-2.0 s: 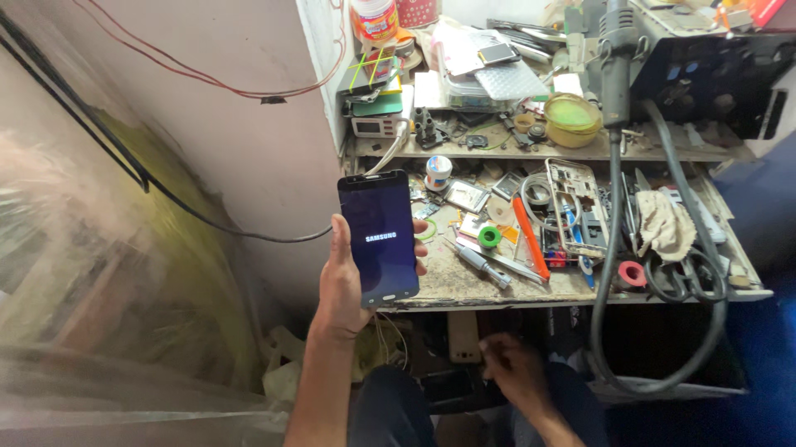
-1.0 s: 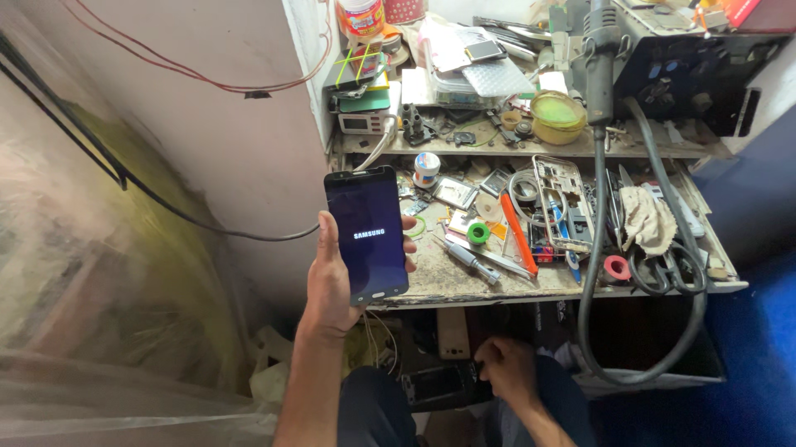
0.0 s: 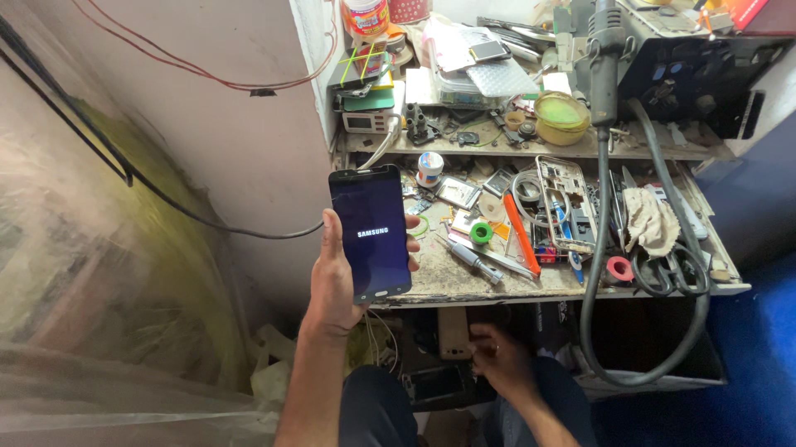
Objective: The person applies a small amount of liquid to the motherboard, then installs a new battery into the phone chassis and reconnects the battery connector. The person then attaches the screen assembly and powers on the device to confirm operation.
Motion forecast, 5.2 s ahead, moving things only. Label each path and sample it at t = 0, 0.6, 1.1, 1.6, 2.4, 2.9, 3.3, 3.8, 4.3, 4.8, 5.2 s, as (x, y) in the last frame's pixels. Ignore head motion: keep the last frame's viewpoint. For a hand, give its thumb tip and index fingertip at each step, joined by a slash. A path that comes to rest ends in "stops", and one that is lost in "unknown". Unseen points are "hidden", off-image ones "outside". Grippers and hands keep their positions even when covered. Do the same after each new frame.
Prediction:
right hand: (475, 354)/(472, 331) (469, 347)/(471, 341) (489, 349)/(476, 335) (480, 352)/(472, 350) (469, 359)/(464, 354) stops

